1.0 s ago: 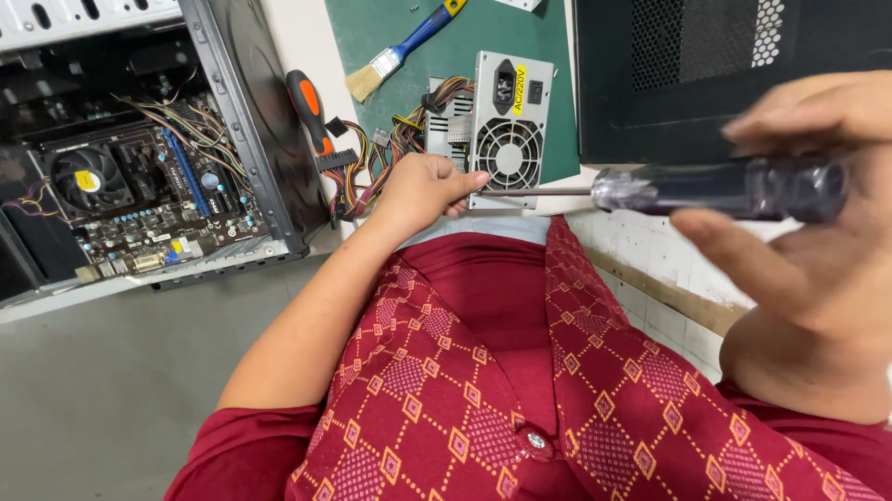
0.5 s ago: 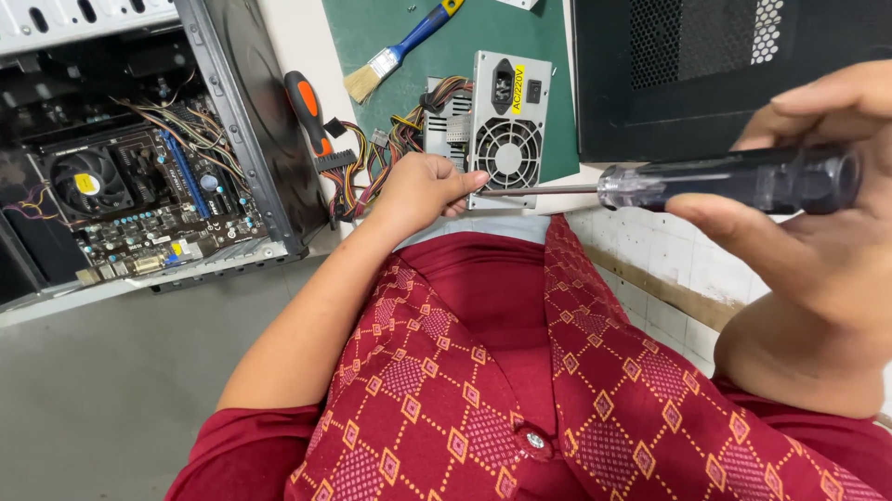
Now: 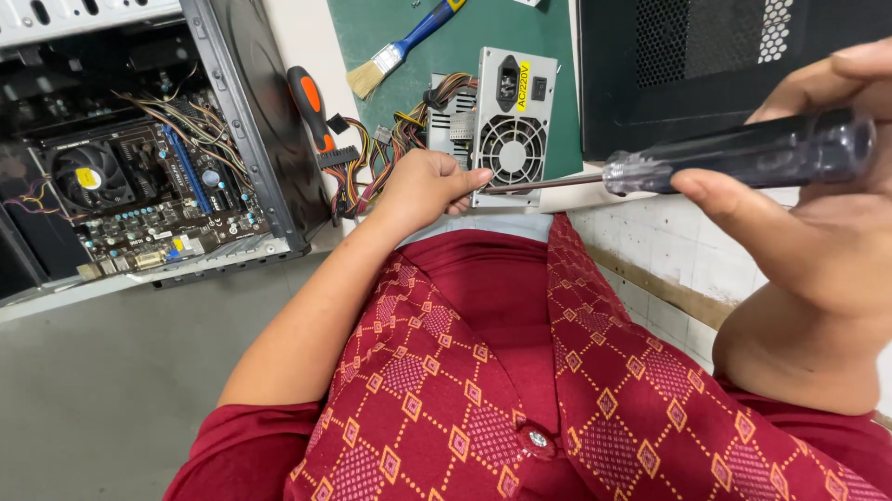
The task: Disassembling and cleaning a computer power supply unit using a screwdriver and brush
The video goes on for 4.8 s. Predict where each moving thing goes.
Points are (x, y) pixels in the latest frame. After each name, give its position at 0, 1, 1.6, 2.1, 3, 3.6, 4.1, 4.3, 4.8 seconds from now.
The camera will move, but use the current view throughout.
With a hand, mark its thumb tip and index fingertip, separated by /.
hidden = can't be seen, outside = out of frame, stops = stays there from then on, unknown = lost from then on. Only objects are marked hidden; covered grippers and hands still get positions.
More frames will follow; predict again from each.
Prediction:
black-handled screwdriver: (672, 166) (674, 154) (675, 149) (724, 139) hidden (742, 118) (704, 116) (712, 86) (712, 86)
grey power supply unit with cables: (499, 129) (498, 129) (499, 130) (498, 127) (498, 131) (501, 134) (496, 133) (504, 133) (524, 142)
left hand: (490, 174)/(462, 204) (489, 174)/(462, 204) (490, 175)/(461, 203) (490, 173)/(462, 202) (483, 173)/(464, 196) (487, 176)/(467, 200) (484, 177)/(465, 199) (493, 182)/(475, 200) (547, 219)/(558, 195)
right hand: (687, 176)/(829, 62) (686, 169)/(782, 63) (702, 148)/(790, 56) unknown

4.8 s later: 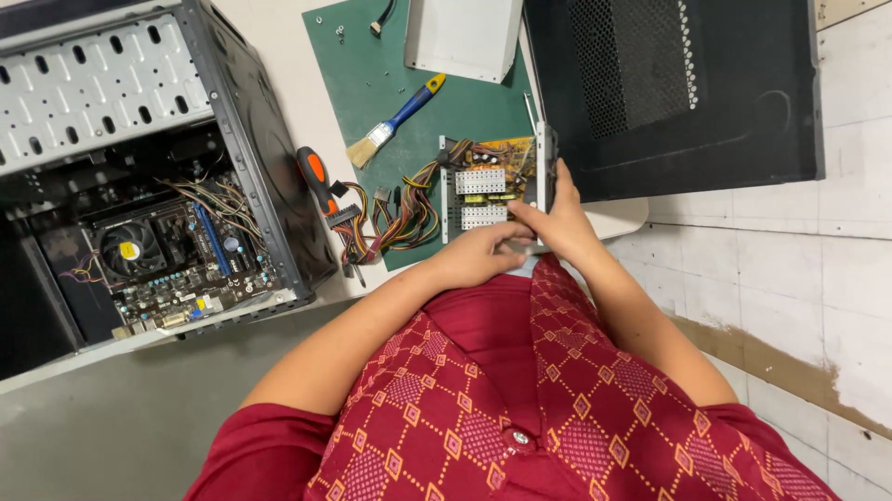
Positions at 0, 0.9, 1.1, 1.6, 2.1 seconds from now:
grey power supply unit with cables: (496, 191) (467, 177) (465, 177) (465, 169) (466, 178)
blue and yellow paintbrush: (396, 120) (399, 115) (381, 110) (546, 135) (545, 182)
left hand: (523, 255)/(532, 233) (380, 141)/(366, 127) (377, 140)/(356, 129) (507, 176)/(497, 169) (507, 202)/(506, 201)
right hand: (508, 200)/(561, 158) (498, 190)/(509, 161) (505, 187)/(520, 153) (528, 147)/(517, 142) (512, 175)/(518, 168)

